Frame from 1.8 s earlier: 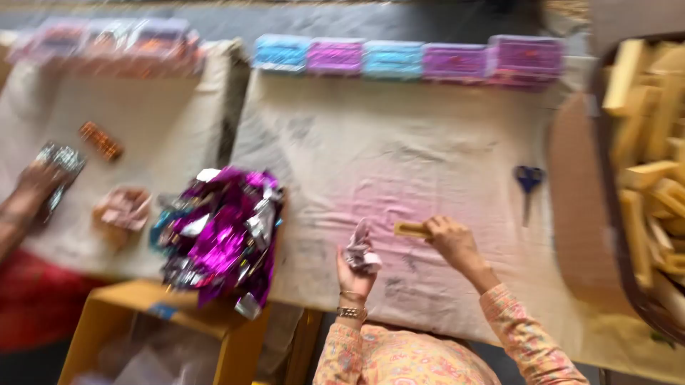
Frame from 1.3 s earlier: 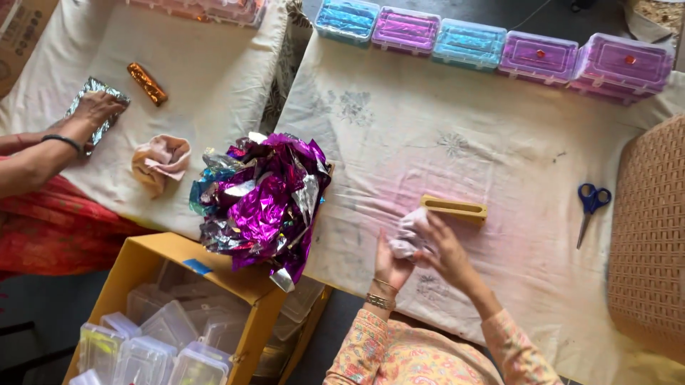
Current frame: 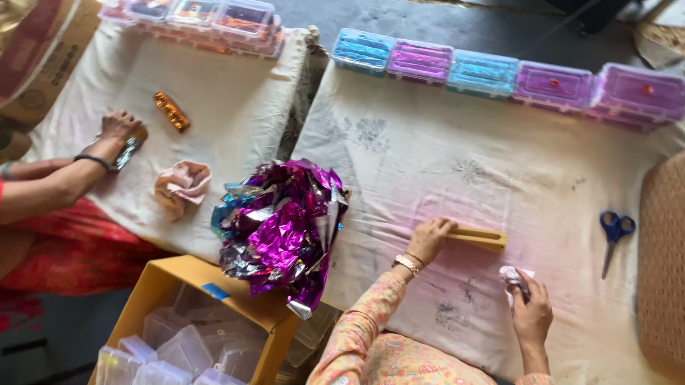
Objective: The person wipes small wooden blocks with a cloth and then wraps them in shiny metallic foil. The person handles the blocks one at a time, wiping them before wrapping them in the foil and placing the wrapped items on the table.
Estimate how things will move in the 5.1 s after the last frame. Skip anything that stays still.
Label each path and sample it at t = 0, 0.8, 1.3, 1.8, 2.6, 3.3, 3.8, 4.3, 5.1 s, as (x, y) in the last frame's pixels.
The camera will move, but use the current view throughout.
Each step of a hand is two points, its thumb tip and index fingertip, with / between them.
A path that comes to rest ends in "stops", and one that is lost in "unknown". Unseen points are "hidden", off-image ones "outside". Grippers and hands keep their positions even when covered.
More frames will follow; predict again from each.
small pale pink cloth: (514, 280) (514, 281) (532, 235) (538, 287) (511, 257) (520, 252) (531, 258) (517, 256) (521, 262)
slotted wooden block: (473, 234) (481, 238) (506, 241) (530, 240) (508, 248) (485, 245) (488, 247) (493, 244) (492, 239)
slotted wooden block: (474, 243) (468, 225) (481, 233) stops
left hand: (445, 238)/(455, 222) (447, 228)/(439, 223) (469, 265)/(464, 249) (471, 264)/(469, 250) (466, 284)/(465, 265) (468, 283)/(468, 262) (473, 285)/(473, 264) (470, 285)/(470, 264) (466, 285)/(469, 262)
right hand: (514, 287)/(517, 269) (510, 289)/(509, 277) (526, 244)/(532, 231) (523, 305)/(531, 288) (515, 276)/(513, 262) (526, 255)/(526, 244) (529, 274)/(530, 267) (513, 277)/(507, 256) (528, 278)/(516, 256)

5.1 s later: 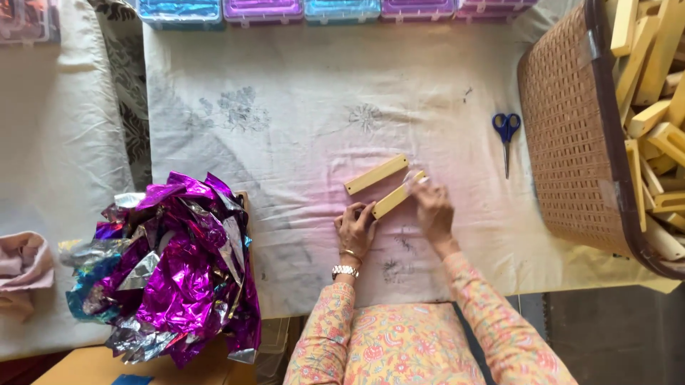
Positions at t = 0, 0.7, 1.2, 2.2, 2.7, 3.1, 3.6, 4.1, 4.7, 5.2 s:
small pale pink cloth: (416, 185) (390, 201) (384, 201) (384, 207) (383, 207) (386, 202) (435, 181) (378, 203) (387, 198) (379, 206)
left hand: (377, 223)/(373, 202) (377, 220)/(373, 201) (379, 220)/(375, 200) (377, 219)/(374, 200) (376, 220)/(373, 200) (377, 219)/(374, 198) (384, 218)/(371, 198) (368, 215)/(367, 199) stops
right hand: (425, 197)/(411, 181) (396, 210)/(385, 197) (395, 213)/(384, 197) (395, 222)/(379, 205) (395, 218)/(381, 207) (399, 216)/(383, 200) (437, 192)/(435, 179) (388, 216)/(376, 202) (404, 216)/(387, 199) (390, 223)/(372, 207)

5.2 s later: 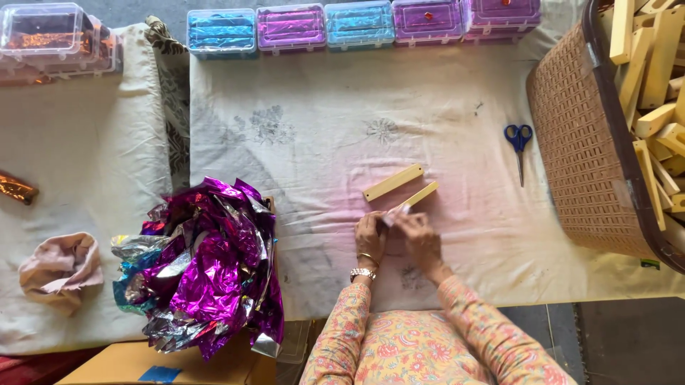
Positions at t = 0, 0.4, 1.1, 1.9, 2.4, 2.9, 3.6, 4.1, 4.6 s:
small pale pink cloth: (396, 215) (394, 214) (426, 188) (419, 199) (424, 197) (410, 205) (413, 204) (416, 200) (432, 183)
left hand: (384, 223)/(384, 214) (385, 222)/(384, 212) (387, 224)/(384, 214) (402, 224)/(391, 211) stops
right hand: (408, 232)/(390, 216) (408, 226)/(391, 212) (434, 198)/(426, 185) (426, 205)/(427, 196) (425, 208)/(417, 202) (415, 214)/(409, 208) (422, 219)/(409, 212) (429, 215)/(413, 205) (448, 200)/(430, 182)

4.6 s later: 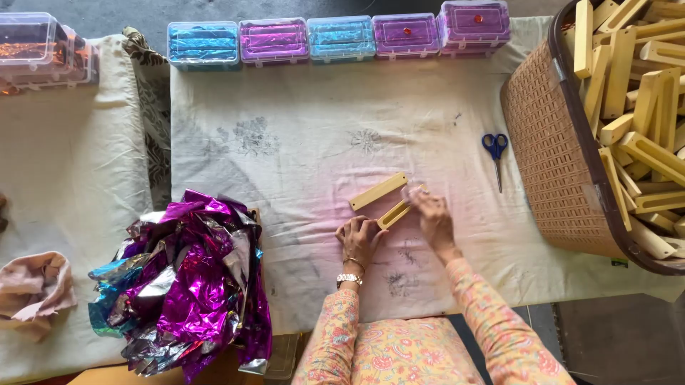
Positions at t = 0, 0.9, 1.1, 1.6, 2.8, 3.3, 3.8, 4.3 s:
small pale pink cloth: (413, 192) (386, 219) stops
slotted wooden block: (397, 213) (407, 206) stops
right hand: (429, 208)/(412, 191) (396, 232)/(384, 217) stops

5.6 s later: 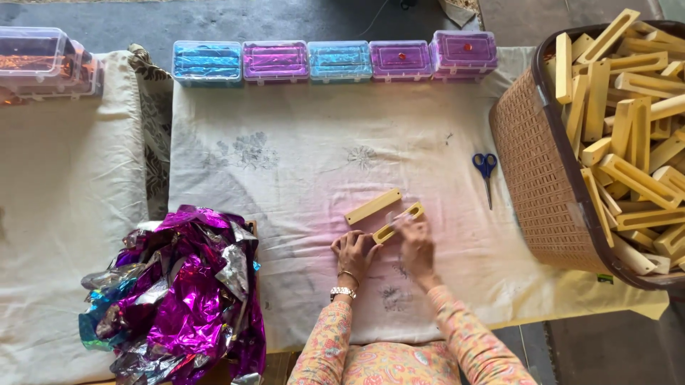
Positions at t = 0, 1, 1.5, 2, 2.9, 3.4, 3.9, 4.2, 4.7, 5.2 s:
small pale pink cloth: (397, 219) (385, 232) (382, 231) (387, 226) (379, 232) (382, 236) (381, 233) (406, 221) (403, 220) (395, 226)
right hand: (411, 233)/(396, 222) (390, 248)/(381, 234) (396, 249)/(381, 234) (405, 238)/(388, 226) (391, 245)/(375, 228) (394, 250)/(382, 235) (396, 246)/(387, 235) (411, 234)/(403, 223) (409, 233)/(399, 223) (408, 241)/(395, 226)

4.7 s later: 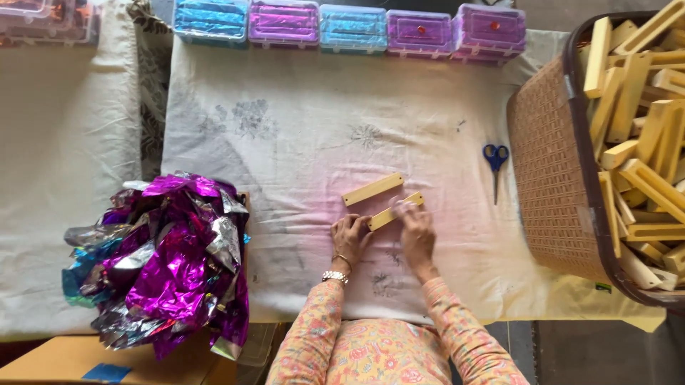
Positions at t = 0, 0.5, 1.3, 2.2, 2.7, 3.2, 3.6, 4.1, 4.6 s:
small pale pink cloth: (400, 206) (392, 211) (415, 202) (415, 196) (406, 200) (406, 208) (472, 205) (453, 205) (410, 198)
slotted wooden block: (395, 212) (395, 213) (391, 212) (389, 212) (382, 215) (384, 217) (452, 191) stops
slotted wooden block: (372, 188) (372, 188) (372, 188) (372, 188) (372, 188) (372, 188) (372, 188) (386, 200) (384, 215)
left hand: (371, 233)/(368, 216) (370, 234)/(368, 217) (369, 233)/(366, 215) (367, 229)/(363, 219) (366, 230)/(359, 217) (364, 228)/(360, 220) (366, 228)/(355, 214) (357, 217)/(355, 207) (369, 232)/(363, 215)
right hand: (405, 220)/(396, 209) (403, 228)/(392, 212) (422, 214)/(411, 200) (421, 211)/(417, 196) (406, 215)/(399, 201) (412, 212)/(411, 200) (468, 211)/(472, 195) (455, 214)/(461, 204) (405, 207)/(399, 199)

